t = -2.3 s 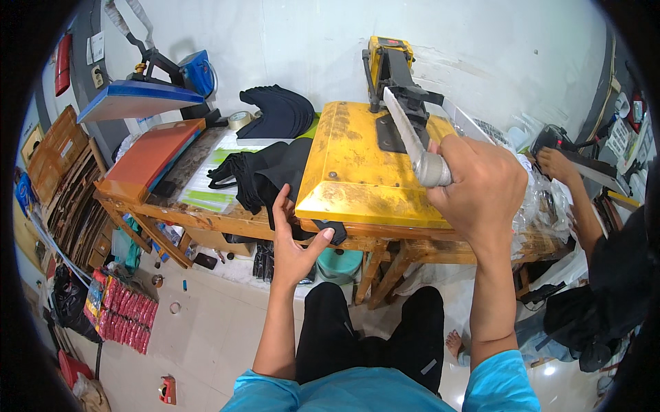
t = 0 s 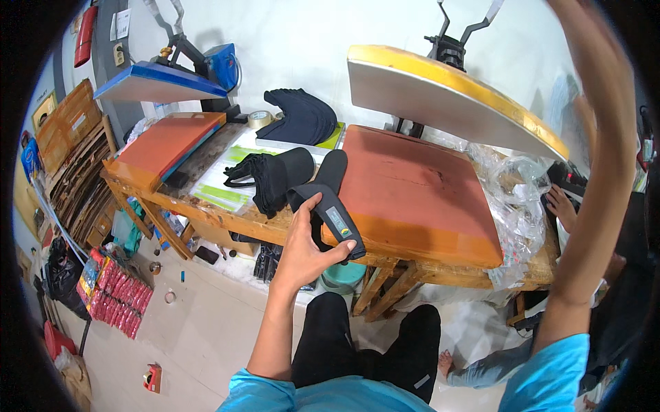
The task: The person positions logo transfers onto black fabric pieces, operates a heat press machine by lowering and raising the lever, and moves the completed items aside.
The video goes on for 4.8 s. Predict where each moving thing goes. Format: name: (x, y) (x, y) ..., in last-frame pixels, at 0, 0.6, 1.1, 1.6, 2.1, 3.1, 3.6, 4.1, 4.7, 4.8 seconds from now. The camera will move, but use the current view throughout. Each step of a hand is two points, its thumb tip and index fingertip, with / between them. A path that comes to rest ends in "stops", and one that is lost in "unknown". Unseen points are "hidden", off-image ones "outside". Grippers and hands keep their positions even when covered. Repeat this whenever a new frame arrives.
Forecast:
black visor with logo: (328, 201) (322, 203) (322, 202) (322, 201) (317, 206) (320, 206) (322, 204) (320, 203) (311, 198) (313, 198)
yellow heat press lid with lever: (454, 98) (441, 98) (441, 98) (441, 98) (441, 98) (441, 98) hidden hidden (405, 181) (409, 184)
left hand: (348, 244)/(317, 197) (348, 248)/(311, 200) (349, 248)/(312, 199) (350, 246)/(312, 199) (349, 247)/(312, 200) (346, 247)/(310, 200) (345, 247)/(310, 200) (345, 247)/(303, 203) (347, 245)/(308, 201) (347, 244)/(310, 199)
right hand: outside (348, 219)/(339, 211) (343, 221)/(336, 216) (348, 213)/(341, 210) (333, 215)/(323, 210) (488, 255)/(484, 238) unknown

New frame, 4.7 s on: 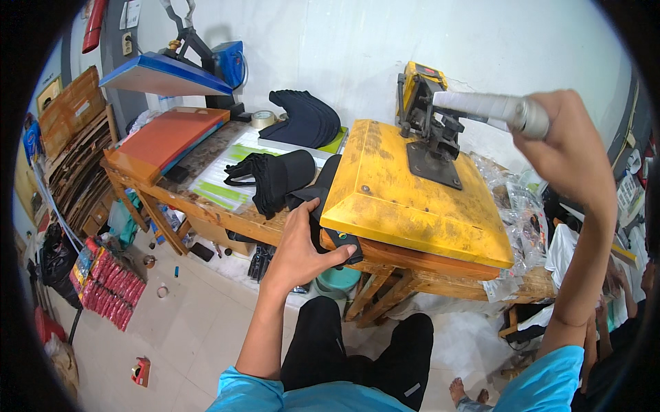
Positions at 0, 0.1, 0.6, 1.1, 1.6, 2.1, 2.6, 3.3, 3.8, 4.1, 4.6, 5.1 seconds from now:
yellow heat press lid with lever: (417, 191) (420, 193) (417, 194) (418, 195) (374, 180) (478, 220) (477, 229) (471, 222) (472, 223) (473, 224) (470, 224) (455, 211)
left hand: (352, 249)/(316, 202) (352, 249)/(317, 201) (355, 252)/(312, 202) (328, 235)/(299, 183) (520, 199)/(517, 184) (498, 182)/(484, 176) unknown
right hand: (520, 132)/(530, 129) (517, 152)/(526, 150) (507, 174)/(515, 172) (497, 187)/(508, 178) (485, 207)/(494, 189) (436, 204)/(438, 203) (452, 212)/(443, 213) (447, 212)/(443, 213) (449, 208)/(443, 207) (449, 207)/(442, 206) (445, 210)/(441, 210) (432, 205)/(433, 210)

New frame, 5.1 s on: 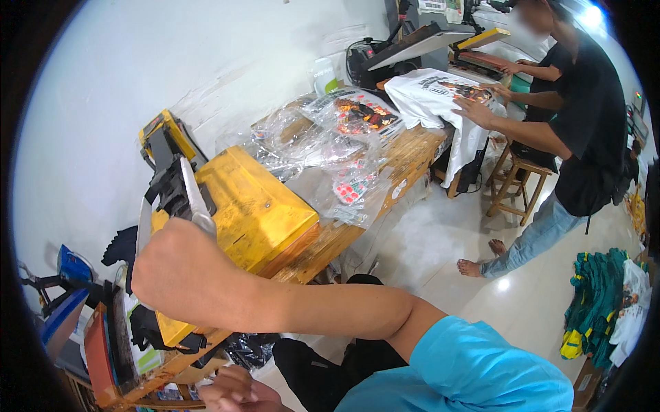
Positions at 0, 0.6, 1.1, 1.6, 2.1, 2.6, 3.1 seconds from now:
black visor with logo: (152, 330) (152, 330) (152, 330) (155, 315) (154, 315) (154, 316) (152, 337)
yellow heat press lid with lever: (237, 216) (179, 270) (166, 282) (160, 287) (159, 288) (156, 290) (155, 284)
left hand: (227, 403)/(237, 397) (192, 384)/(188, 365) (152, 342)/(174, 324) (157, 309)/(170, 301) (158, 310)/(168, 304) (159, 312)/(167, 304) (150, 325)/(157, 322)
right hand: (165, 281)/(171, 281) (174, 274)/(177, 276) (184, 263)/(182, 262) (184, 262)/(181, 256) (184, 258)/(178, 254) (158, 238)/(155, 231) (99, 153)/(87, 136)

